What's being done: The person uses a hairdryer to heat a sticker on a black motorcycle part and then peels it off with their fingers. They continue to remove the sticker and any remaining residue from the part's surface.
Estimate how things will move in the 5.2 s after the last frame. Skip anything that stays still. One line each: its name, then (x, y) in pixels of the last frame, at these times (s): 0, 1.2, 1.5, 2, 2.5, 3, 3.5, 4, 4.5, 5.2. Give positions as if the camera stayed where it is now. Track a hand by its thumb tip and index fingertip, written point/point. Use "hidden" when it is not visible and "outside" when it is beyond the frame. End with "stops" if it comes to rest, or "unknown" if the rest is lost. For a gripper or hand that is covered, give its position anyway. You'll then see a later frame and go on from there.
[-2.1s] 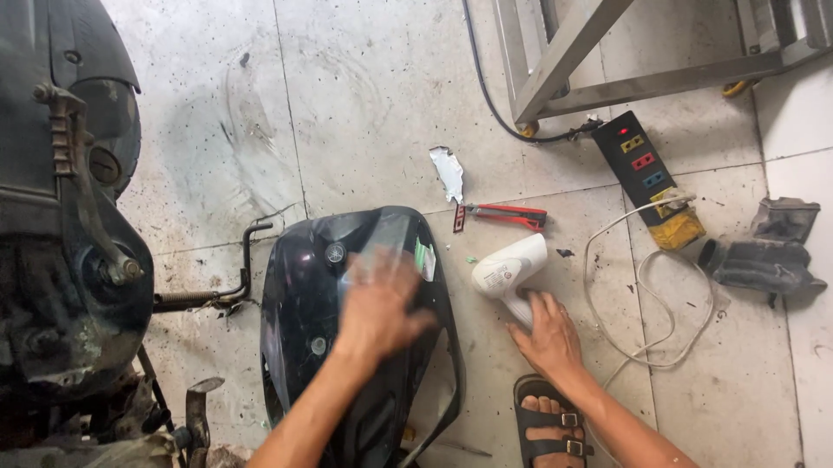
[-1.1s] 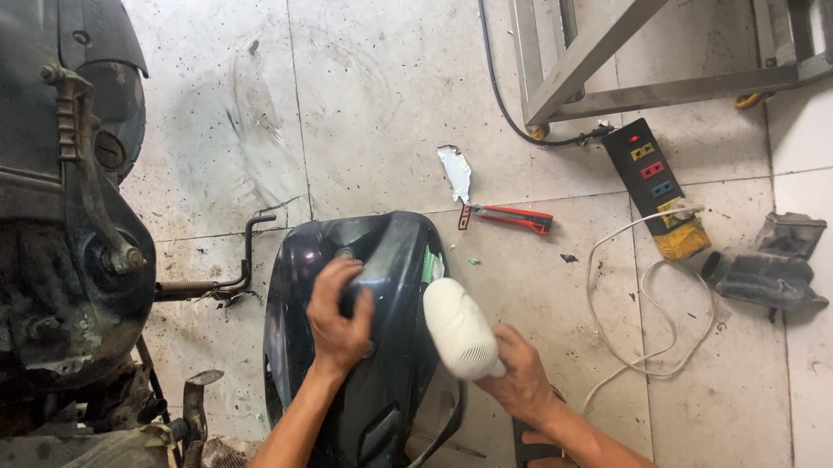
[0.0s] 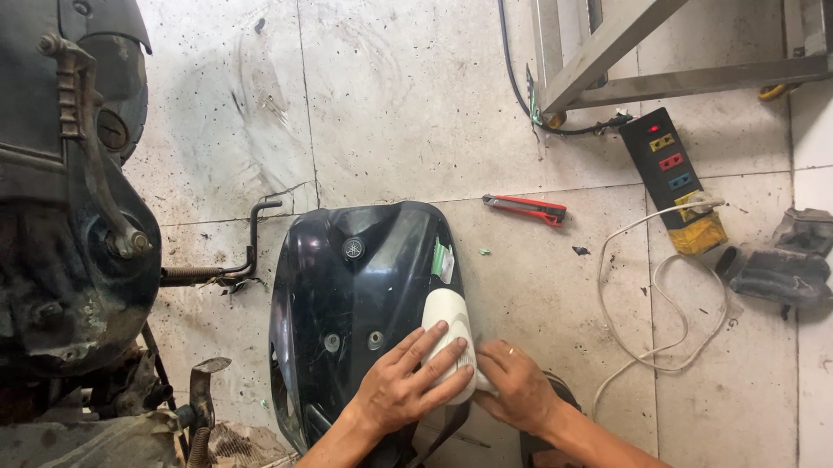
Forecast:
white hair dryer: (450, 344) (488, 315) stops
left hand: (450, 376)/(466, 366) (439, 291)/(439, 289) (435, 290)/(440, 282) (441, 289)/(442, 285) (417, 290)/(422, 265) (427, 289)/(431, 285) (433, 283)/(437, 274) stops
right hand: (474, 391)/(469, 360) (480, 353)/(483, 328) stops

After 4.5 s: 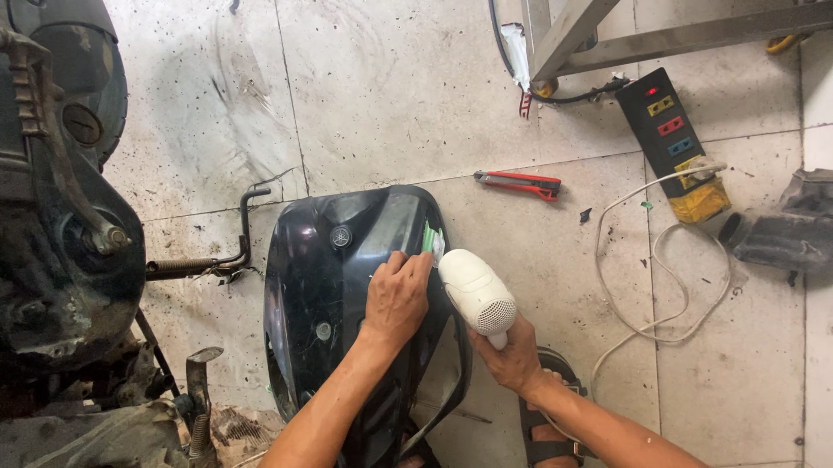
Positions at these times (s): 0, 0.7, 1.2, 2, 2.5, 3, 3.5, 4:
white hair dryer: (478, 295) (482, 294) (465, 321) (452, 339) (454, 338) (452, 337) (476, 309) (473, 310)
left hand: (422, 269)/(427, 264) (420, 271)/(426, 259) (407, 289)/(392, 283) (434, 378)/(442, 363) (438, 364)/(457, 346) (437, 358)/(453, 340) (400, 312)/(392, 293) (325, 283)/(319, 265)
right hand: (472, 332)/(474, 308) (475, 332)/(478, 308) (466, 356)/(468, 328) (463, 367)/(463, 350) (464, 367)/(462, 346) (463, 364)/(462, 344) (477, 343)/(475, 327) (476, 344)/(473, 321)

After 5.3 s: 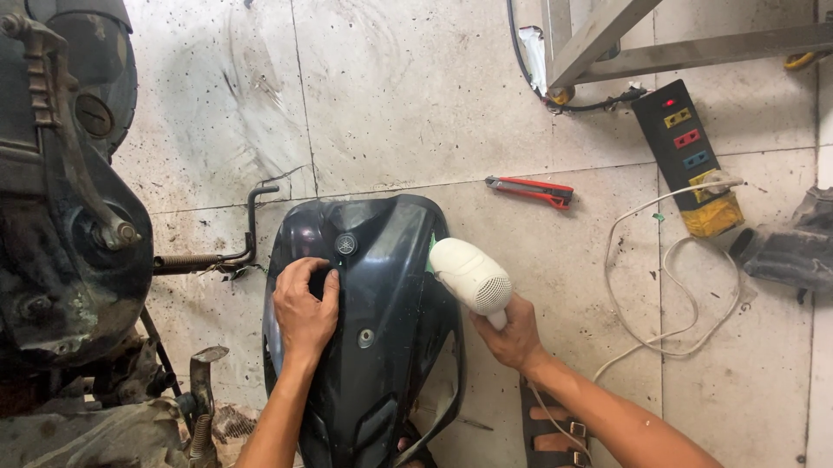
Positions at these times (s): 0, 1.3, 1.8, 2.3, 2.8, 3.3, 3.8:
white hair dryer: (472, 278) (470, 317) (481, 315) (495, 279) (511, 233) stops
right hand: (467, 308)/(473, 301) (480, 354)/(474, 325) (482, 339)/(494, 337) (491, 309)/(506, 303) (484, 280)/(486, 266) (437, 278)/(435, 275) (441, 273)/(439, 274)

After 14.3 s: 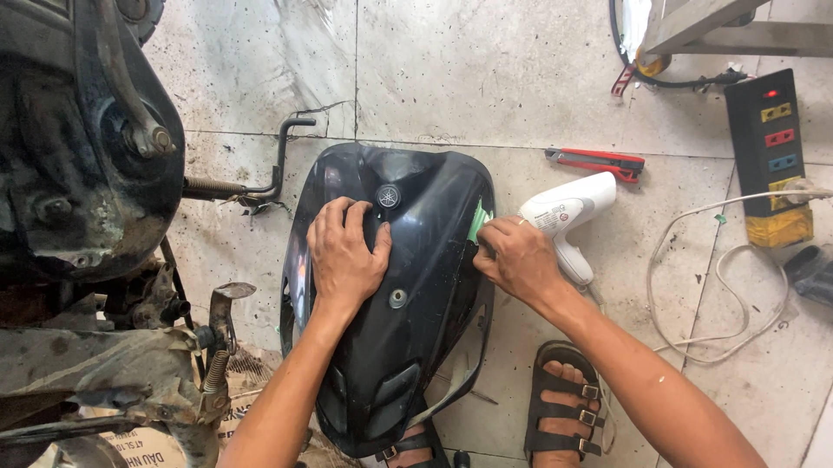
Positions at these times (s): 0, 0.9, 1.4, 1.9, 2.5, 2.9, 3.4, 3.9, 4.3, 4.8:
white hair dryer: (565, 214) (565, 214) (565, 214) (565, 214) (558, 227) (572, 262) (563, 265) stops
left hand: (385, 227)/(368, 208) (386, 228)/(370, 207) (387, 227)/(370, 207) (419, 242)/(416, 216) (480, 252)/(474, 251) (482, 245)/(475, 245) (479, 245)/(473, 242) (479, 237)/(475, 239) stops
right hand: (482, 244)/(482, 238) (486, 246)/(482, 236) (481, 244)/(486, 238) (492, 253)/(492, 245) (536, 273)/(554, 255) (545, 298)/(538, 293) (539, 300)/(532, 292) (543, 302)/(532, 296) (543, 295)/(530, 293) (546, 294)/(530, 293)

